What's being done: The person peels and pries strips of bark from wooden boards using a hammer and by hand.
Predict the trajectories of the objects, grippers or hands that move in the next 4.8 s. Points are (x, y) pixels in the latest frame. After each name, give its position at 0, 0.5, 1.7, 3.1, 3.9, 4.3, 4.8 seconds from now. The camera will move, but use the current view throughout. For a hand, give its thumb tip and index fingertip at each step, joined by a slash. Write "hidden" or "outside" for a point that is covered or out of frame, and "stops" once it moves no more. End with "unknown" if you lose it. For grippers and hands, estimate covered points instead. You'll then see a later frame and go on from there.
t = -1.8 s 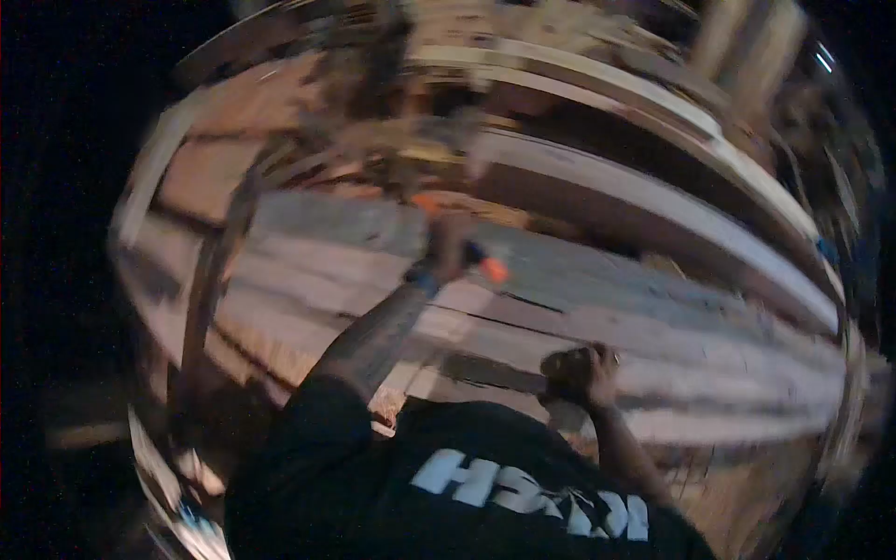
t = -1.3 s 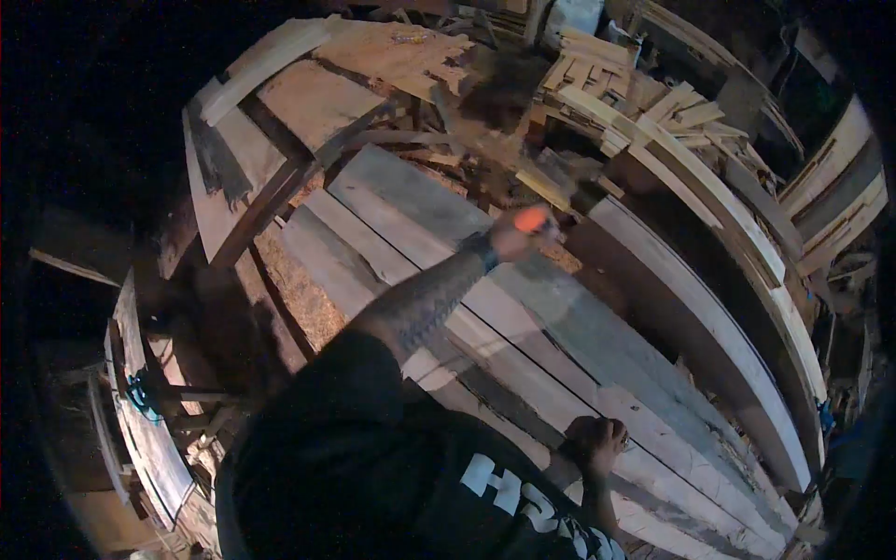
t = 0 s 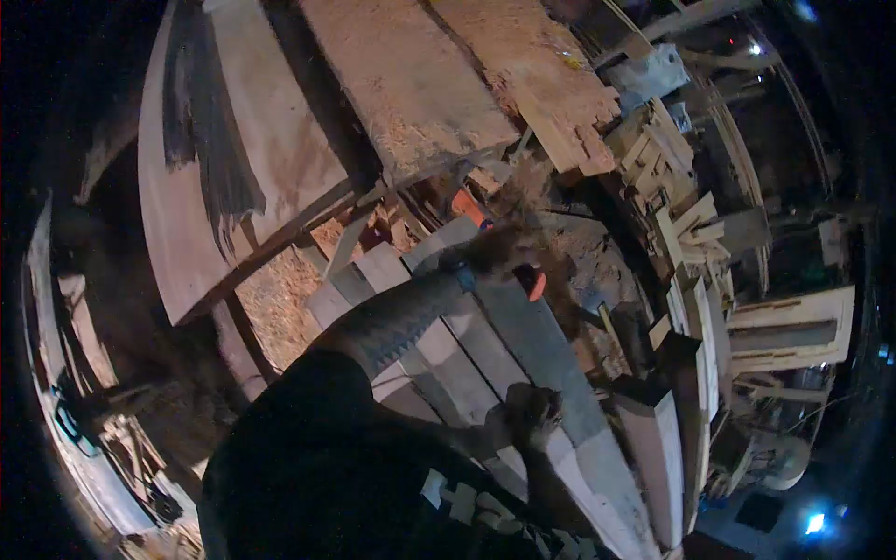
orange and blue claw hammer: (490, 235) (472, 256) (505, 224) (498, 222) (492, 235) (505, 224) (497, 241)
left hand: (516, 275)/(532, 262) (499, 315)/(502, 305) (531, 298)/(532, 285) (509, 294)/(513, 286) (524, 297)/(530, 282) (537, 257)/(533, 246) (516, 306)/(520, 295)
right hand: (516, 408)/(536, 390) (512, 409)/(538, 389) (513, 409)/(538, 391) (549, 354)/(559, 342) (550, 353)/(578, 328) (551, 369)/(576, 351) (508, 324)/(535, 284)

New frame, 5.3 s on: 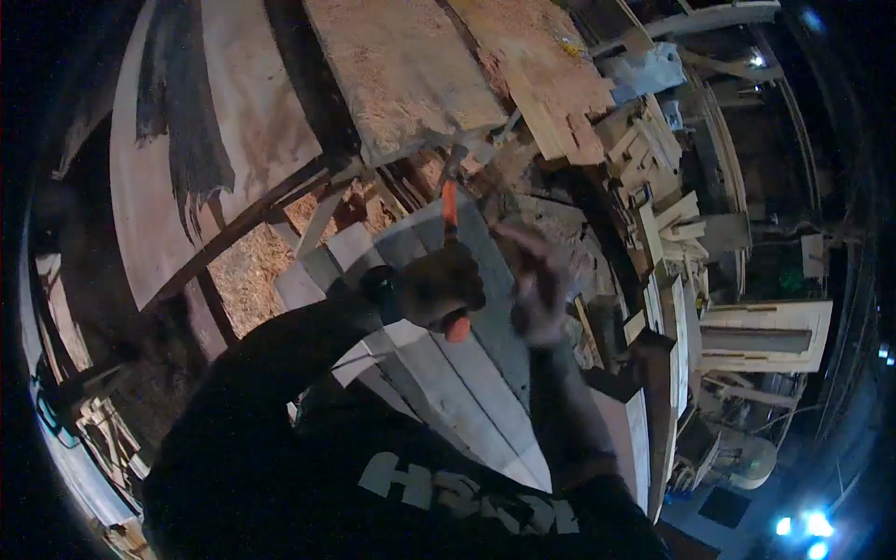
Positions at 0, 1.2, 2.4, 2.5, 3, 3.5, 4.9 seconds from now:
orange and blue claw hammer: (451, 238) (469, 189) (456, 206) (458, 206) (475, 180) (528, 166) (464, 258)
left hand: (468, 321)/(472, 305) (509, 224)/(504, 211) (506, 218)/(479, 207) (504, 219)/(480, 204) (494, 196)/(488, 173) (533, 185)/(525, 171) (476, 281)/(466, 243)
right hand: (502, 285)/(504, 242) (461, 234)/(474, 223) (482, 185)/(474, 161) (465, 184)/(454, 164) (451, 185)/(447, 167) (450, 187)/(446, 172) (445, 223)/(454, 212)

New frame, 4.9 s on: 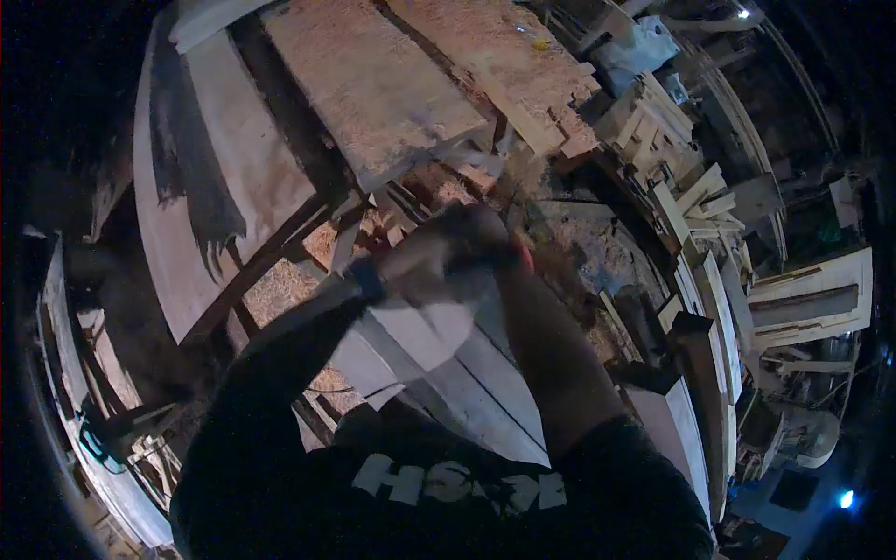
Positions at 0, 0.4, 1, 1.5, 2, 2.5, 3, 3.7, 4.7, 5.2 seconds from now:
orange and blue claw hammer: (458, 263) (445, 393) (438, 384) stops
long grey bark strip: (493, 315) (465, 339) (448, 319) (413, 331) (432, 320) (410, 347) (469, 325) (655, 501) (658, 555) (600, 422)
left hand: (465, 281)/(454, 247) (448, 408)/(456, 381) (421, 237)/(401, 220) (431, 228)/(405, 209) (421, 231)/(403, 219) (409, 217)/(398, 216) (478, 200)/(467, 187) (443, 203)/(436, 180) (422, 253)/(406, 217) (468, 195)/(462, 177)
right hand: (446, 234)/(454, 224) (438, 239)/(454, 217) (436, 234)/(454, 212) (435, 239)/(463, 208) (440, 231)/(451, 212) (445, 239)/(455, 215) (456, 233)/(468, 216) (520, 330)/(531, 322) (528, 346)/(536, 337) (533, 314)/(536, 301)

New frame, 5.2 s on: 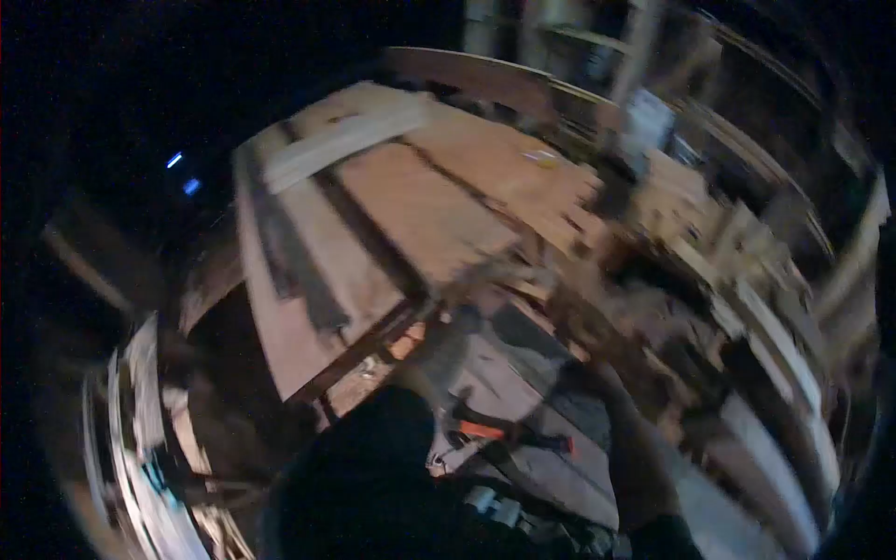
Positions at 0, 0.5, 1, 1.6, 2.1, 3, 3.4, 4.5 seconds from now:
long grey bark strip: (577, 375) (582, 393) (597, 404) (618, 428) (630, 502) (683, 493) (681, 484) (700, 493)
left hand: (507, 291)/(502, 281) (496, 303)/(490, 298) (486, 315)/(470, 312) (490, 313)/(476, 306) (409, 387)/(378, 382) (586, 447)/(586, 410) (624, 474)/(647, 434) (666, 514)/(672, 500)
right hand: (576, 375)/(579, 367) (594, 402)/(604, 390) (600, 410)/(609, 401) (620, 413)/(621, 401) (639, 492)/(651, 474) (632, 534)/(649, 520) (662, 515)/(689, 508) (689, 519)/(686, 516)

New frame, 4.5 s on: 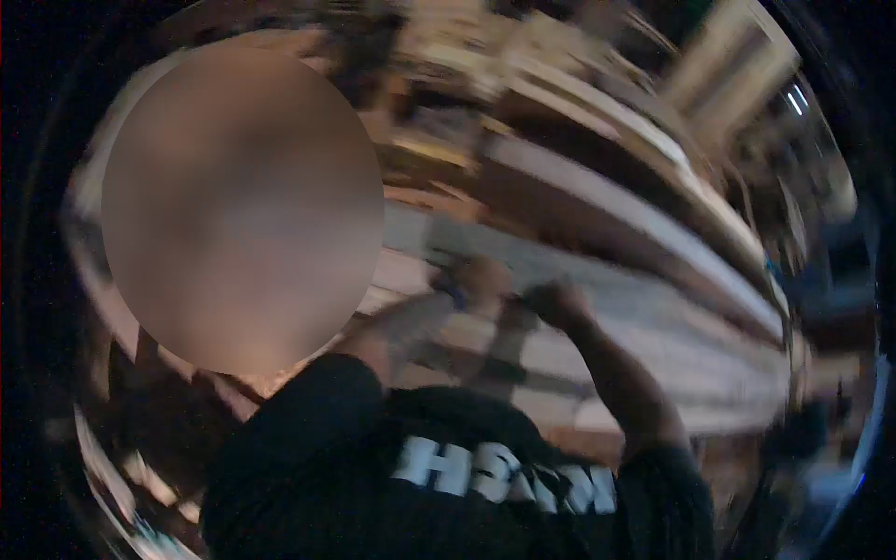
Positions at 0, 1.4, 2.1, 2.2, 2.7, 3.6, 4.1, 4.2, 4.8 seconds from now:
long grey bark strip: (532, 266) (569, 269) (547, 271) (488, 253) (445, 235) (497, 252) (508, 266) (516, 265) (487, 282)
left hand: (502, 302)/(503, 284) (455, 217)/(449, 234) (450, 214)/(441, 218) (422, 203)/(415, 191) (393, 204)/(389, 187) (442, 244)/(443, 204) (450, 279)/(445, 256) (449, 280)/(446, 260) (457, 298)/(454, 296)
right hand: (533, 299)/(531, 297) (504, 279)/(505, 285) (487, 290)/(496, 289) (483, 291)/(493, 289) (477, 300)/(486, 317) (464, 484)/(494, 482) (531, 368)/(549, 353) (563, 342)/(587, 320) (606, 276)/(609, 253)

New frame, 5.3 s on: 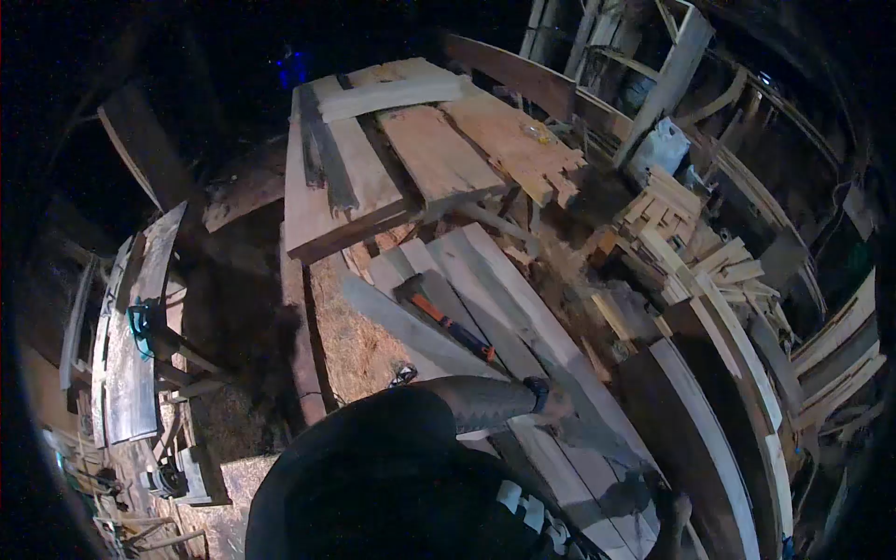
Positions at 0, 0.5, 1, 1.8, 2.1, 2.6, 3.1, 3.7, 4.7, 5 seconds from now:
long grey bark strip: (574, 424) (483, 383) (531, 297) (555, 195) (600, 113) hidden hidden hidden hidden hidden
left hand: (551, 414)/(560, 406) (444, 373)/(462, 358) (487, 279)/(501, 257) (557, 206)/(571, 186) (498, 126)/(496, 108) (508, 346)/(509, 341) (609, 437)/(623, 419) (620, 442)/(623, 433) (618, 446)/(629, 433) (608, 454)/(628, 435)
right hand: (656, 492)/(668, 494) (567, 502)/(584, 519) (637, 527)/(668, 516) outside (608, 537)/(623, 536) (541, 501)/(558, 501) (615, 454)/(636, 449) (611, 450)/(625, 445) (632, 461)/(638, 457) (631, 460)/(640, 453)

